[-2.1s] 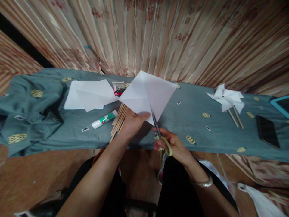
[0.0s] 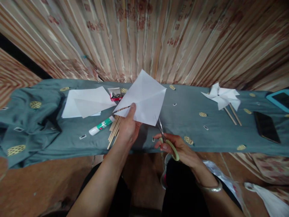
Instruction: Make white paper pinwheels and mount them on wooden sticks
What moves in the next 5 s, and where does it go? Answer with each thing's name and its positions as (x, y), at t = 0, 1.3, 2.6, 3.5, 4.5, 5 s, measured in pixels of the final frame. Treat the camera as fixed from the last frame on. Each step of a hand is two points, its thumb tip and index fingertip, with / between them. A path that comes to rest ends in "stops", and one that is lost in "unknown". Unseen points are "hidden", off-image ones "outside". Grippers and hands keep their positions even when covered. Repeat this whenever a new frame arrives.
white square paper sheet: (143, 99) (148, 100) (148, 102) (149, 102) (153, 105) (154, 107)
left hand: (137, 102)/(131, 97) (141, 107)/(141, 100) (140, 108)/(140, 103) (141, 108)/(141, 103) (145, 109)/(144, 104) (146, 110)/(146, 106)
right hand: (160, 146)/(155, 141) (166, 148)/(157, 143) (162, 152)/(157, 143) (161, 149)/(156, 142) stops

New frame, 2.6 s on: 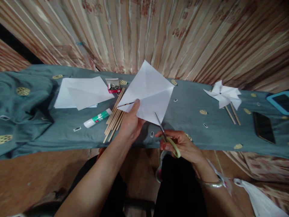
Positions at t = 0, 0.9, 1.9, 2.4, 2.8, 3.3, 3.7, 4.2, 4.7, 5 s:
white square paper sheet: (148, 95) (150, 95) (154, 99) (155, 100) (155, 101) (156, 102) (156, 102) (146, 98) (159, 123) (172, 113)
scissors with pale green handles: (164, 134) (164, 133) (165, 132) (165, 131) (165, 131) (165, 131) (165, 131) (161, 136) (196, 116) (198, 115)
left hand: (139, 100)/(140, 95) (141, 100)/(140, 96) (145, 102)/(143, 97) (146, 103)/(146, 99) (148, 103)/(147, 100) (147, 105)/(148, 102) (148, 104)/(147, 102) (137, 101)/(135, 95) unknown
right hand: (161, 148)/(155, 139) (160, 145)/(155, 138) (161, 143)/(156, 137) (159, 144)/(155, 137) (159, 143)/(155, 136) (158, 141)/(154, 135) (157, 142)/(155, 136) (159, 151)/(158, 146) (179, 125)/(183, 113) (179, 119)/(183, 115)

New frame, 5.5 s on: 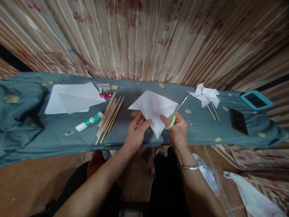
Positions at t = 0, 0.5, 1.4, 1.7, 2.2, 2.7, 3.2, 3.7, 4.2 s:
white square paper sheet: (154, 109) (149, 109) (119, 92) (122, 94) (123, 95) (124, 96) (124, 96) (123, 96) (122, 97)
scissors with pale green handles: (175, 113) (174, 113) (136, 134) (136, 133) (136, 134) (137, 135) stops
left hand: (154, 121)/(151, 113) (146, 123)/(145, 117) (122, 104)/(119, 106) (124, 106)/(120, 107) (126, 107)/(121, 110) (125, 108)/(122, 110) stops
right hand: (160, 117)/(165, 114) (158, 116)/(162, 111) (129, 145)/(127, 140) (130, 144)/(128, 140) (130, 145)/(129, 141) (130, 146)/(129, 141) (129, 146)/(129, 142) (129, 147)/(129, 143) (127, 148)/(128, 143)

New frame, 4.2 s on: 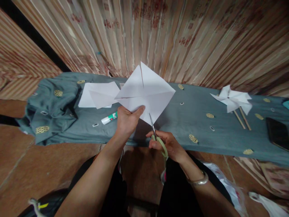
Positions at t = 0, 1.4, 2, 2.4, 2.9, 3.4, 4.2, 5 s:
white square paper sheet: (145, 95) (143, 94) (147, 97) (149, 98) (151, 100) (152, 102) (151, 102) (142, 98)
left hand: (146, 106)/(143, 106) (144, 105)/(140, 103) (148, 108)/(144, 106) (149, 108)/(145, 107) (151, 110)/(146, 107) (152, 112)/(146, 107) (152, 113)/(148, 109) (146, 108)/(141, 105)
right hand: (148, 143)/(147, 140) (147, 143)/(147, 139) (147, 141)/(148, 137) (149, 140)/(149, 136) (149, 140)/(150, 136) (149, 140)/(150, 135) (149, 137)/(149, 135) (153, 143)/(150, 142)

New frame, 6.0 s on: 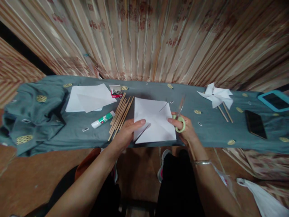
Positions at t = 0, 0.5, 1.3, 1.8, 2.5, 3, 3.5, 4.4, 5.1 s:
white square paper sheet: (154, 121) (145, 110) (136, 100) (136, 100) (135, 101) (133, 101) (133, 102) (137, 105) (137, 104)
scissors with pale green handles: (179, 115) (170, 114) (151, 135) stops
left hand: (146, 121)/(148, 121) (144, 110)/(142, 104) (126, 104)/(129, 100) (127, 104)/(130, 100) (127, 105)/(129, 99) (125, 104)/(126, 98) (124, 104)/(126, 98) (129, 107)/(131, 101) (129, 106)/(129, 101)
right hand: (167, 119)/(168, 115) (159, 114)/(160, 114) (147, 144)/(142, 140) (147, 142)/(142, 141) (145, 142)/(143, 141) stops

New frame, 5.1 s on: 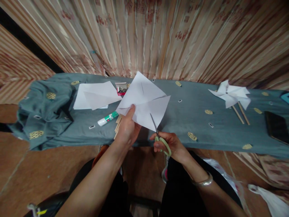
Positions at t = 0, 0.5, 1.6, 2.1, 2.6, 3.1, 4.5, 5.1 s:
white square paper sheet: (144, 102) (147, 104) (148, 107) (149, 107) (148, 108) (147, 107) (154, 119) (154, 119)
scissors with pale green handles: (158, 134) (159, 134) (160, 134) (160, 134) (160, 134) (158, 135) (194, 111) (185, 111)
left hand: (135, 104)/(136, 99) (138, 106)/(140, 100) (140, 107)/(141, 102) (139, 108)/(142, 103) (140, 109)/(141, 103) (138, 108)/(139, 101) (172, 138)/(174, 144) (111, 122)/(109, 112)
right hand: (152, 145)/(151, 141) (153, 143)/(152, 141) (153, 141)/(152, 139) (152, 141)/(151, 139) (152, 142)/(151, 139) (150, 142)/(150, 141) (191, 114)/(199, 108) (181, 111)/(187, 105)

